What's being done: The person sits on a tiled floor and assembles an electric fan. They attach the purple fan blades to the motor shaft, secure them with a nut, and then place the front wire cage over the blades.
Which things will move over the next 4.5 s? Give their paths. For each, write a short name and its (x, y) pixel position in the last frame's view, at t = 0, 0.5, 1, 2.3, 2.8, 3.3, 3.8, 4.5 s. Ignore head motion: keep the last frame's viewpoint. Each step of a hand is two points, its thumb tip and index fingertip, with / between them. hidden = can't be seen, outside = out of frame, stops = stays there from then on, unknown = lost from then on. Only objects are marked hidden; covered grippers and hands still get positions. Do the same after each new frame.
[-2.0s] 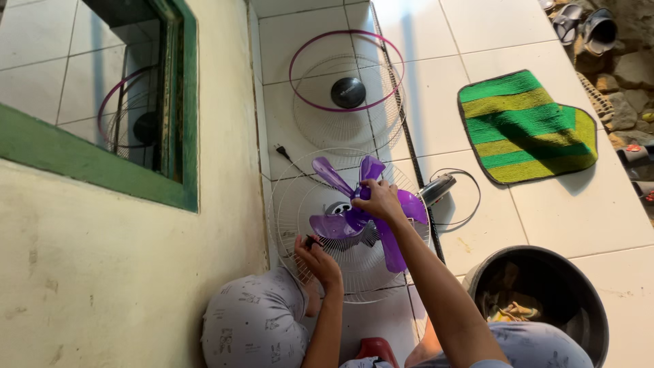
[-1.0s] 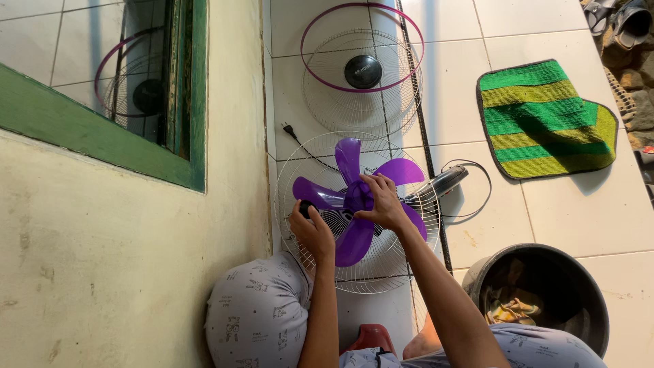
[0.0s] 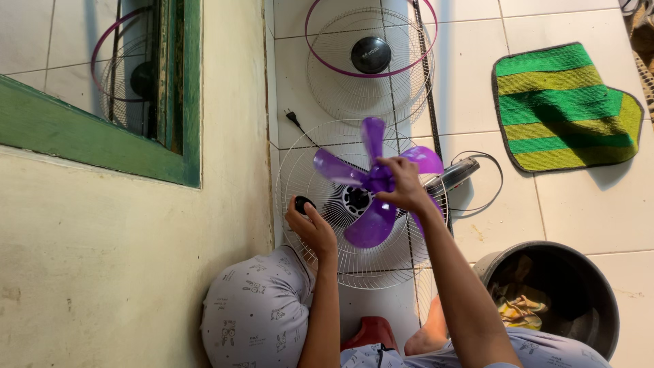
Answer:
purple fan blade: (379, 181) (363, 194) (361, 195) (357, 202) (356, 205) (374, 219) (378, 230) (380, 236)
black blade nut: (302, 204) (295, 204) (304, 199) (322, 196) (288, 176) (322, 191) stops
fan body with white rear cage: (357, 200) (357, 200) (357, 200) (357, 200) (357, 209) (374, 224) (374, 235) (374, 239)
left hand: (306, 204)/(294, 196) (298, 205)/(285, 195) (308, 201)/(296, 189) (325, 195)/(316, 186) (292, 174)/(278, 176) (326, 187)/(312, 192) (332, 188)/(321, 190) (331, 188)/(320, 188)
right hand: (378, 200)/(378, 163) (372, 217)/(355, 176) (368, 218)/(348, 179) (349, 213)/(370, 184) (359, 229)/(344, 190) (380, 243)/(368, 205) (362, 235)/(390, 212) (364, 240)/(389, 216)

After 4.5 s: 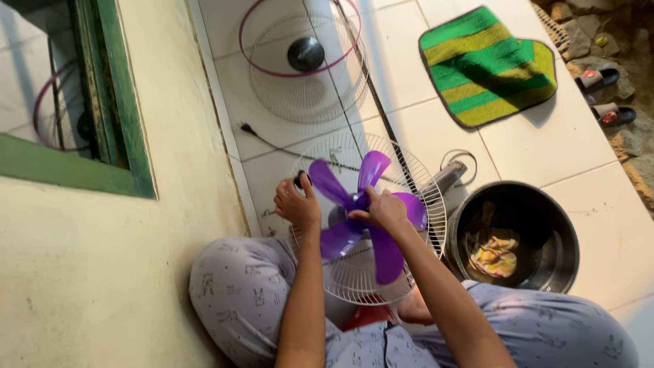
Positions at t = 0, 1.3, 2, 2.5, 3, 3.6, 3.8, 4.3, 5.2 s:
purple fan blade: (363, 209) (364, 211) (371, 213) (370, 209) (373, 213) (375, 208) (378, 206) (384, 199) (379, 208)
black blade nut: (301, 179) (301, 181) (308, 172) stops
left hand: (305, 175)/(295, 179) (304, 176)/(295, 179) (312, 165)/(306, 176) stops
right hand: (348, 216)/(366, 188) (361, 235)/(364, 192) (361, 223)/(364, 188) (359, 218)/(370, 188) (377, 238)/(362, 195) (384, 231)/(365, 198) (384, 229)/(366, 196) (392, 219)/(370, 197) (387, 229)/(364, 195)

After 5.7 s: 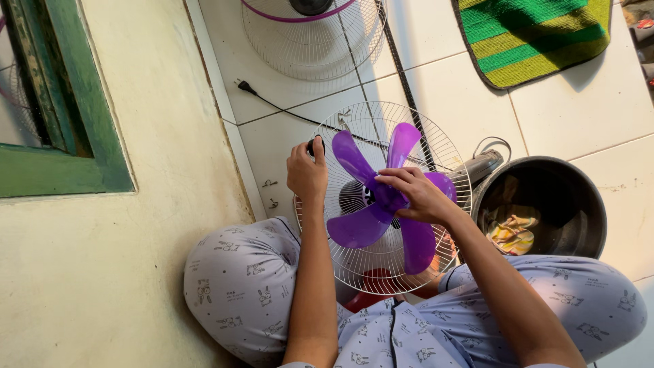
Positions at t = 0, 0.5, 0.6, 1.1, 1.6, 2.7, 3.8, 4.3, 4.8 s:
purple fan blade: (391, 192) (392, 192) (399, 188) (386, 192) (389, 192) (425, 174) (391, 195) (382, 198) (378, 194)
left hand: (319, 140)/(313, 151) (318, 139)/(312, 149) (317, 139)/(312, 149) (306, 136)/(305, 142) (308, 137)/(305, 145) (296, 136)/(301, 147) (296, 137)/(302, 147) (301, 138)/(302, 148) (305, 140)/(305, 149)
right hand: (398, 218)/(375, 179) (395, 215)/(379, 174) (399, 209)/(382, 171) (391, 213)/(370, 174) (394, 217)/(371, 173) (424, 168)/(410, 153) (393, 220)/(379, 175) (389, 223)/(367, 183) (370, 217)/(373, 171)

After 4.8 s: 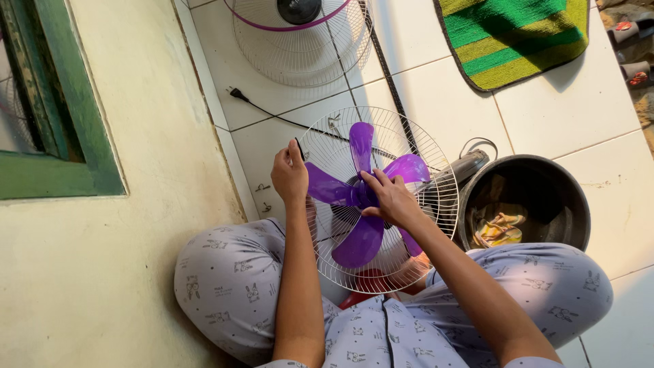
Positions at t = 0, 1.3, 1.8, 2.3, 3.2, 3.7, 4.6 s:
black blade nut: (298, 149) (378, 194) stops
left hand: (294, 142)/(296, 150) (381, 205)/(371, 179) (319, 179)/(271, 165) (318, 181)/(296, 181) stops
right hand: (361, 216)/(362, 171) (387, 194)/(377, 175) (380, 196)/(378, 180) (374, 199)/(372, 183) (368, 196)/(381, 183) (369, 197)/(382, 178) (365, 198)/(377, 185)

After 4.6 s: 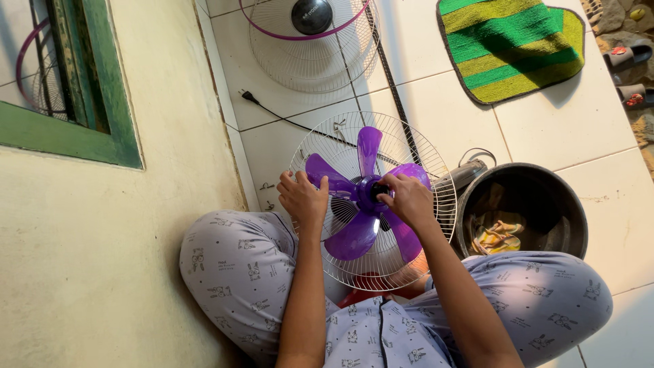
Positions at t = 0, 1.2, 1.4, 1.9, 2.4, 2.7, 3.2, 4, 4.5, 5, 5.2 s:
right hand: (370, 193)/(381, 183) (386, 195)/(382, 180) (396, 190)/(387, 178) (389, 197)/(379, 182) (383, 200)/(375, 185) (371, 191)/(382, 182) (377, 200)/(389, 185) (376, 195)/(385, 179) (375, 191)/(383, 183) (377, 190)/(394, 192) (372, 196)/(377, 181)

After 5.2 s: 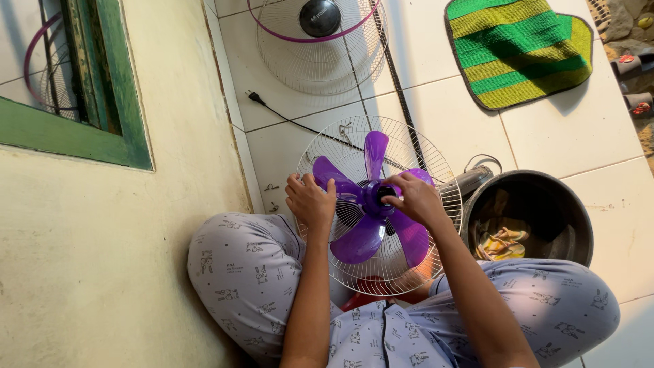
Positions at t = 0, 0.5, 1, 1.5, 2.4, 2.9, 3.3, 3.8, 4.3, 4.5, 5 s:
right hand: (377, 200)/(382, 186) (377, 197)/(389, 189) (380, 191)/(396, 190) (379, 195)/(397, 191) (383, 191)/(396, 193) (380, 197)/(394, 187) (387, 196)/(392, 188) (409, 186)/(396, 181) (392, 197)/(383, 186) (387, 200)/(377, 186) (380, 198)/(386, 186)

